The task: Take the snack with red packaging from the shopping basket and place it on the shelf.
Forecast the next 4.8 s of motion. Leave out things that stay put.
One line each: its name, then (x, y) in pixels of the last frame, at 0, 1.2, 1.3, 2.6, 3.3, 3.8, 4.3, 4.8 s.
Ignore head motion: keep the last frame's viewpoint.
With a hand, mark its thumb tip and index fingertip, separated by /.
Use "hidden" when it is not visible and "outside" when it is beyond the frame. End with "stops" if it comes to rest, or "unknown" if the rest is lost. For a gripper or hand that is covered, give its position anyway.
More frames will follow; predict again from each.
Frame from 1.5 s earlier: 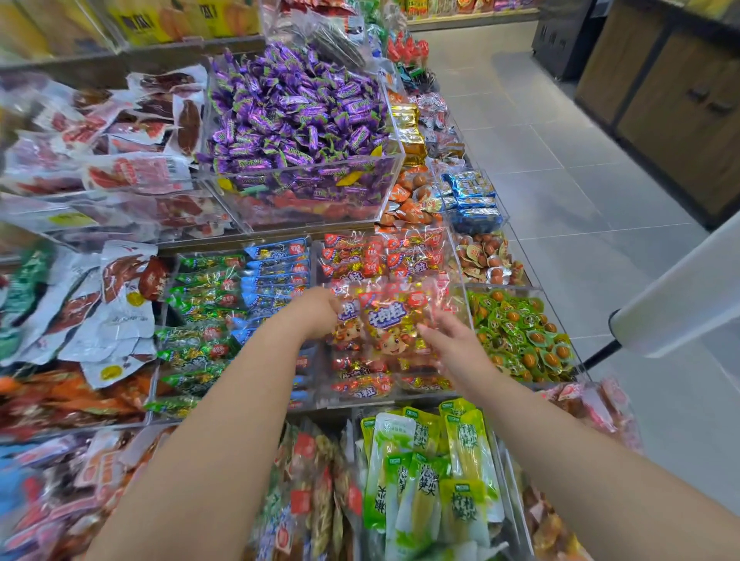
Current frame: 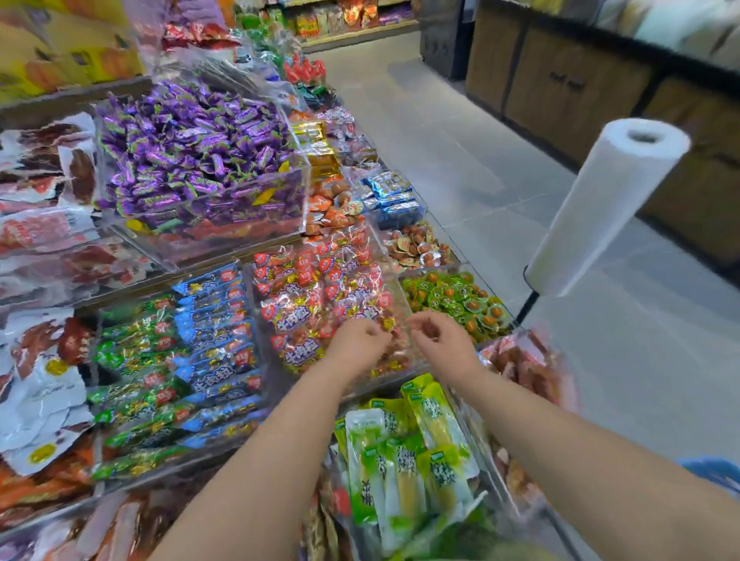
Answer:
red beef snack packet: hidden outside outside outside outside (716, 445) (327, 430) (277, 369)
red beef snack packet: hidden outside outside outside outside outside (383, 390) (352, 356)
left hand: (390, 333)/(383, 348) outside outside outside/(652, 540) (735, 535)/(725, 525) (652, 413)/(631, 403) (336, 381)/(326, 372) (307, 335)/(289, 330)
right hand: (412, 332)/(405, 323) outside outside outside outside outside (407, 388)/(408, 373) (360, 361)/(356, 289)

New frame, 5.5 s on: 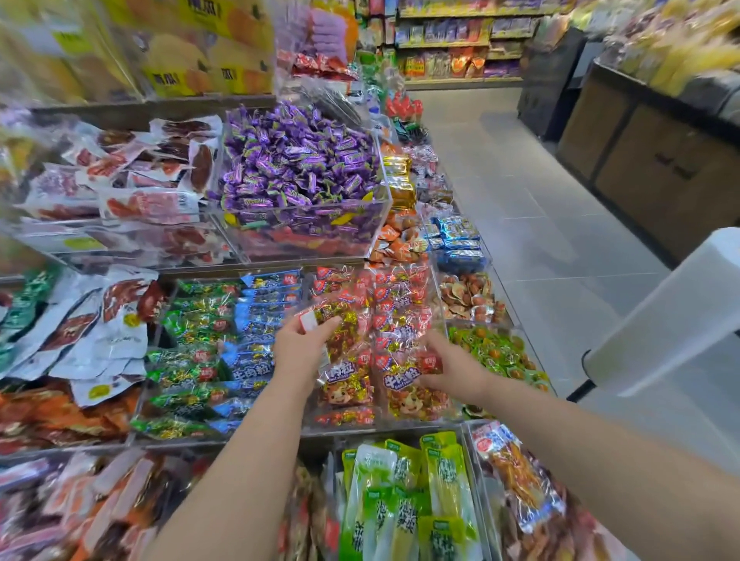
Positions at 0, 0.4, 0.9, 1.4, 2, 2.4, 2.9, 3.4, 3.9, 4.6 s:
red beef snack packet: (335, 327) (333, 328) (336, 329) (333, 331) (331, 335) (315, 302) (355, 333) (358, 340) (351, 357) (332, 407)
red beef snack packet: (410, 383) (407, 381) (402, 380) (401, 386) (408, 397) (417, 403) stops
left hand: (340, 315)/(327, 321) (336, 315)/(324, 316) (339, 316)/(327, 316) (335, 319)/(322, 317) (332, 322)/(321, 318) (285, 293)/(299, 291) (319, 332)/(317, 322) (373, 364)/(357, 324) (334, 410)/(327, 401) (321, 422)/(323, 424)
right hand: (414, 380)/(418, 353) (420, 383)/(422, 362) (417, 378)/(408, 337) (403, 393)/(404, 368) (414, 385)/(404, 380) (389, 345)/(397, 327) (368, 325)/(389, 328) (362, 285)/(360, 300) (363, 353)/(361, 322) (345, 411)/(343, 398)

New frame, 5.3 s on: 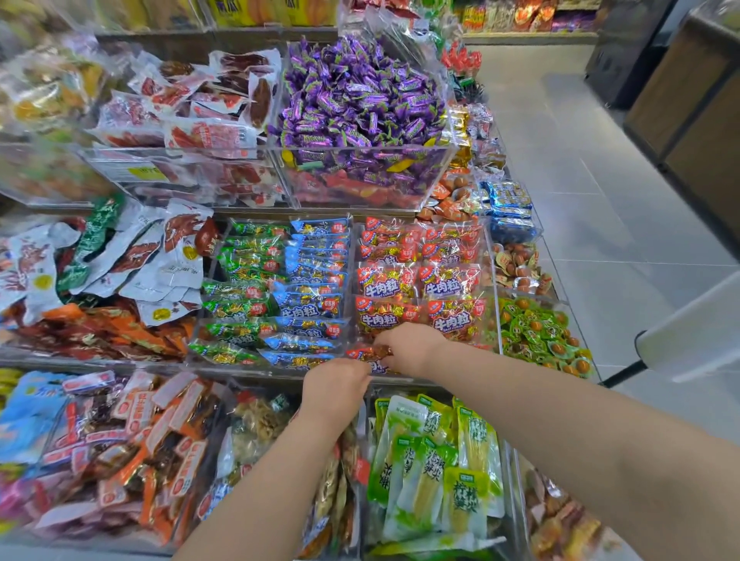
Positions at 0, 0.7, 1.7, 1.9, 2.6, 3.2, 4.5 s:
red beef snack packet: (369, 356) (384, 359) stops
red beef snack packet: hidden hidden outside outside outside outside (335, 311)
red beef snack packet: hidden hidden outside outside outside outside (445, 323)
left hand: (364, 384)/(358, 389) (434, 403)/(426, 403) outside outside outside outside (342, 300)/(298, 284)
right hand: (380, 356)/(374, 343) (490, 382)/(483, 373) outside outside outside outside (458, 339)/(474, 324)

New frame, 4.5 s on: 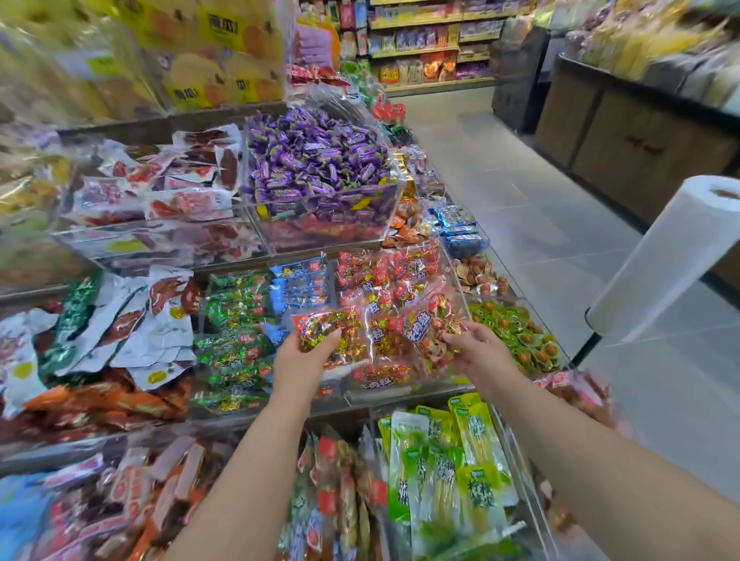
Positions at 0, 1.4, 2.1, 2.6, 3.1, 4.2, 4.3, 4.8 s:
red beef snack packet: (331, 335) (364, 303) (415, 277) (418, 282) (398, 270) (373, 329) stops
red beef snack packet: (428, 327) (440, 352) (435, 342) stops
left hand: (335, 324)/(290, 321) (365, 292)/(328, 289) (370, 342)/(365, 310) (361, 314)/(359, 303) (373, 252)/(386, 269) (371, 331)/(368, 320) (369, 326)/(366, 315) (364, 334)/(366, 313)
right hand: (441, 340)/(452, 325) (448, 355)/(440, 346) (423, 283)/(430, 280) (430, 282)/(425, 276) (401, 270)/(405, 260) (396, 331)/(394, 316) (396, 322)/(392, 311) (395, 323)/(392, 317)

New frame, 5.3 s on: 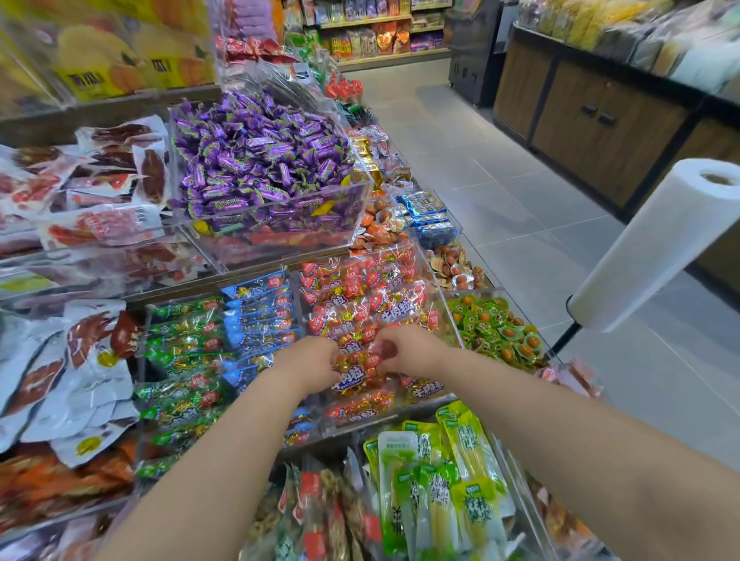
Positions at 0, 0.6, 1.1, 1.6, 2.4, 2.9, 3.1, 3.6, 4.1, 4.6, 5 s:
red beef snack packet: hidden hidden outside outside outside outside (738, 526) (401, 366) (322, 349) (323, 331) (331, 315)
red beef snack packet: hidden hidden outside outside outside outside outside (573, 338) (412, 279) (418, 333) (415, 358)
left hand: (340, 373)/(332, 359) (555, 402)/(554, 409) outside outside outside outside outside/(725, 500) (417, 361)/(363, 343) (321, 340)/(266, 345) (318, 323)/(282, 321) (330, 306)/(305, 304)
right hand: (376, 367)/(373, 353) (601, 413)/(603, 409) outside outside outside outside outside (592, 342)/(594, 315) (436, 292)/(425, 259) (426, 327)/(395, 315) (429, 349)/(400, 342)

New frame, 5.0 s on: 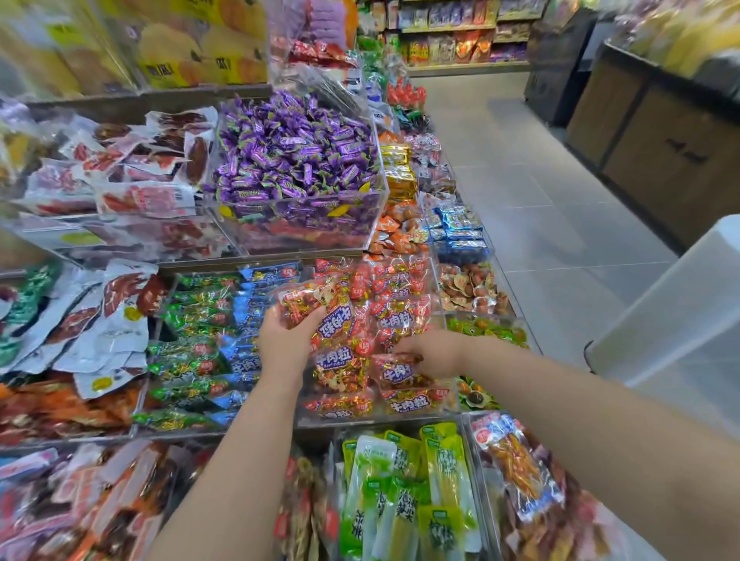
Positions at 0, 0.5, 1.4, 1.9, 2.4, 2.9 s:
red beef snack packet: (323, 312) (328, 303) (422, 274) (410, 283) (408, 314) (406, 318)
left hand: (323, 304)/(302, 297) (311, 291)/(309, 292) (428, 370)/(413, 332) (411, 353)/(412, 335) (398, 352)/(402, 327) (413, 350)/(418, 330)
right hand: (416, 364)/(391, 352) (411, 376)/(403, 372) (434, 271)/(435, 260) (415, 274)/(408, 262) (387, 309)/(387, 291) (390, 316)/(389, 313)

